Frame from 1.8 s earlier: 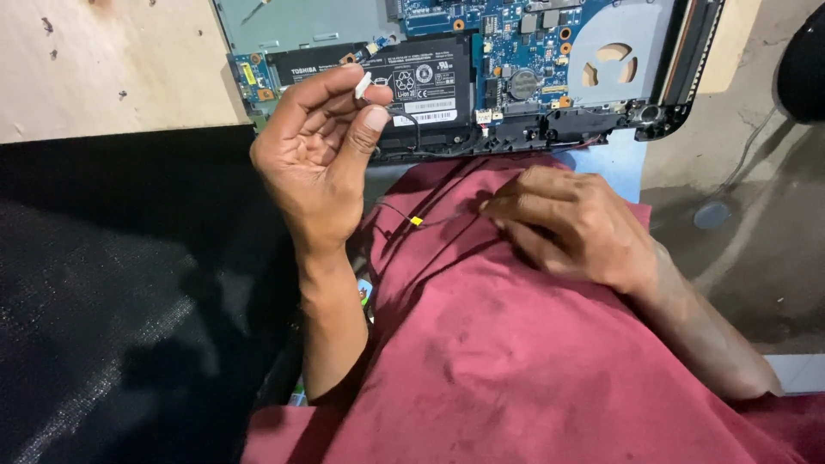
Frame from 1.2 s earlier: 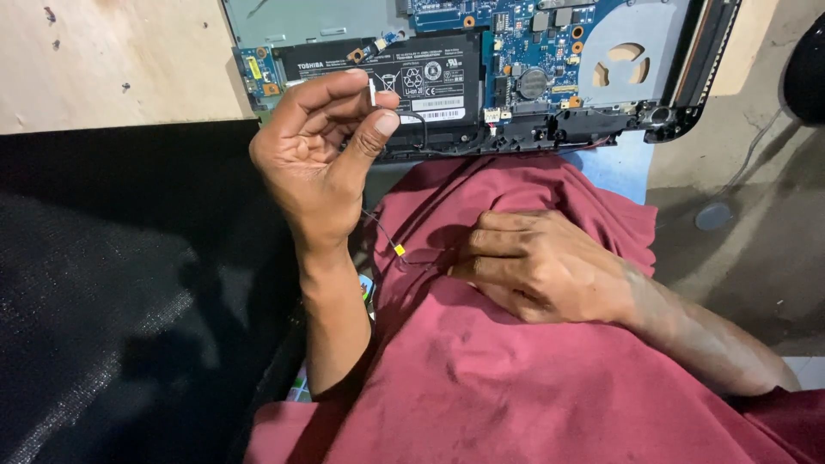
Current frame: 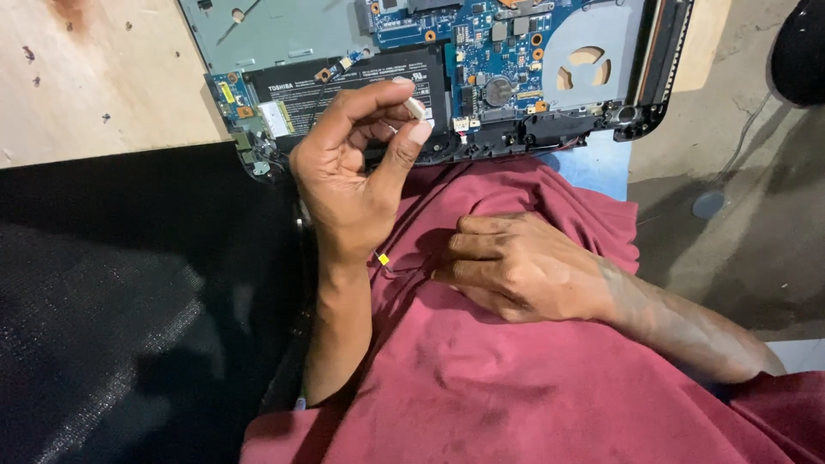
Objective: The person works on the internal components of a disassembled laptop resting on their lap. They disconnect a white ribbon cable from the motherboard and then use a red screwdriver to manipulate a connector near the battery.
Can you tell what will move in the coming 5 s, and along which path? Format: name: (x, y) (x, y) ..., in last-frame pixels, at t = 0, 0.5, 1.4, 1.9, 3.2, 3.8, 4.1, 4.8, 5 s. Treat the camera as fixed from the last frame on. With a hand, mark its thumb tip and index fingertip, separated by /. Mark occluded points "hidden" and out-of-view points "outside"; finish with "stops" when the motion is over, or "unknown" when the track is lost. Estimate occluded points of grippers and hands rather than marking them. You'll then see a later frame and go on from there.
white battery cable connector: (415, 108) (386, 103) (439, 117) stops
small wireless card with white label: (276, 119) (276, 119) (276, 119) (235, 149) (512, 194) (510, 182) (514, 185) (507, 141) (505, 138)
left hand: (423, 122)/(406, 88) (386, 131)/(379, 96) (242, 143)/(219, 119) (218, 153)/(212, 146) (504, 185)/(497, 148) (496, 183)/(499, 159) (499, 177)/(497, 166) (491, 160)/(483, 149) (490, 153)/(487, 146)
right hand: (452, 287)/(436, 278) (452, 302)/(441, 293) (435, 291)/(420, 280) (426, 298)/(420, 282) (505, 220)/(532, 159) (515, 206)/(529, 161) (516, 194)/(525, 174) (518, 153)/(510, 151) (515, 151)/(511, 154)

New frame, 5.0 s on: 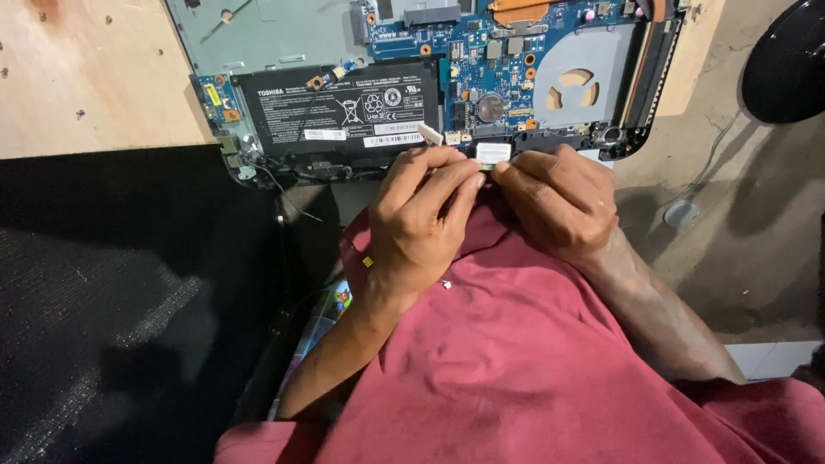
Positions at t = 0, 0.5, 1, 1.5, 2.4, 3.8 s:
white battery cable connector: (431, 134) (431, 134) (431, 134) (431, 134) (440, 122) (470, 121)
right hand: (504, 169)/(500, 172) (496, 167)/(494, 171) (499, 170)/(496, 168) (500, 167)/(496, 166) (529, 173)/(522, 177) (501, 169)/(502, 167)

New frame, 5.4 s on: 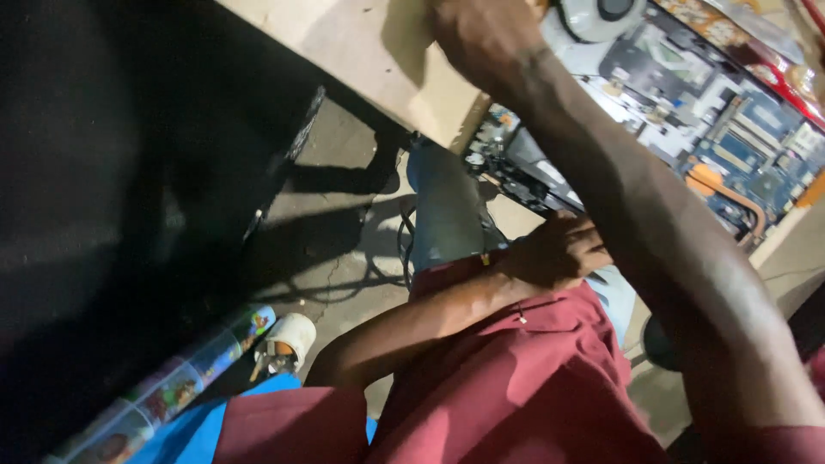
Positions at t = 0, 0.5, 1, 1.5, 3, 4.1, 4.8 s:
white battery cable connector: hidden (635, 241) (642, 236) (647, 234) (650, 236) stops
left hand: (596, 256)/(602, 262) (593, 243)/(623, 246) (632, 243)/(635, 242) (637, 239)/(638, 239) stops
right hand: (394, 27)/(393, 21) (722, 229)/(724, 233) (652, 245)/(656, 247) (660, 242)/(658, 243) (656, 242)/(653, 253) (635, 243)/(650, 246) (644, 239)/(657, 244)

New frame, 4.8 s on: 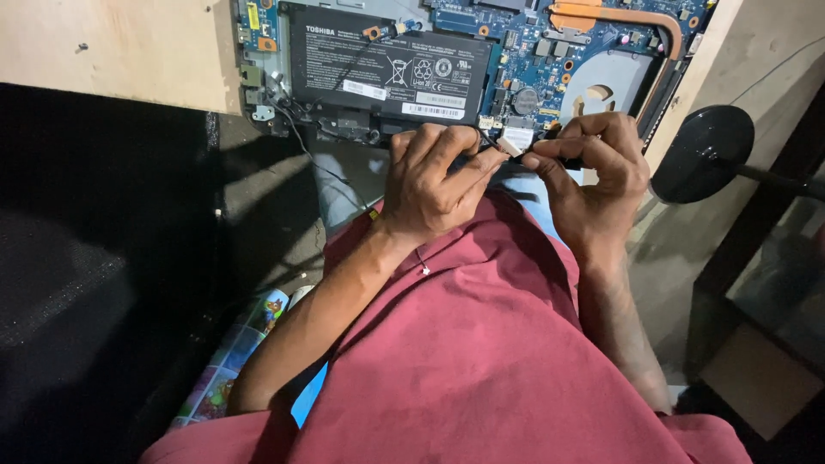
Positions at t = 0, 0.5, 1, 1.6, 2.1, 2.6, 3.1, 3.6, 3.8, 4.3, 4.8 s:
red and yellow screwdriver: hidden hidden hidden hidden hidden (711, 234) (650, 222) (638, 217) stops
right hand: (522, 146)/(539, 147) (527, 153)/(541, 151) (530, 150)/(544, 146) outside unknown

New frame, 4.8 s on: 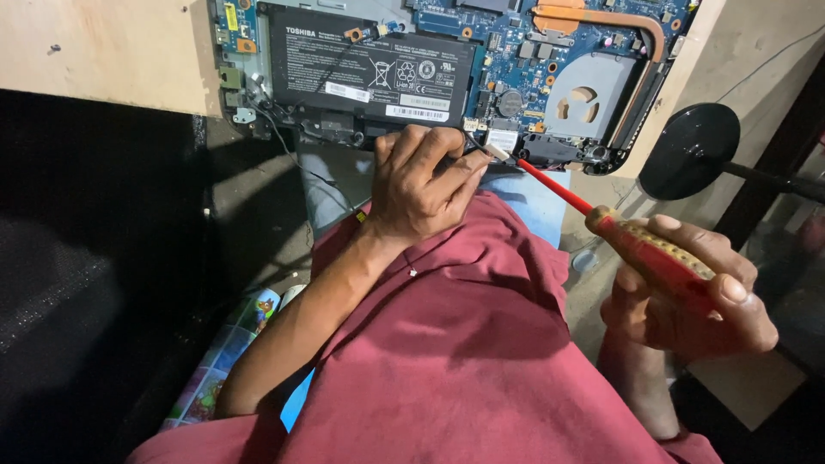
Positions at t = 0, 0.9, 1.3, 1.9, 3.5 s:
red and yellow screwdriver: (608, 226) (611, 220) (606, 224) (603, 215) (577, 237)
right hand: (628, 267)/(722, 287) (613, 261)/(749, 271) (599, 254)/(719, 297) (666, 281)/(747, 311) (637, 328)/(685, 329)

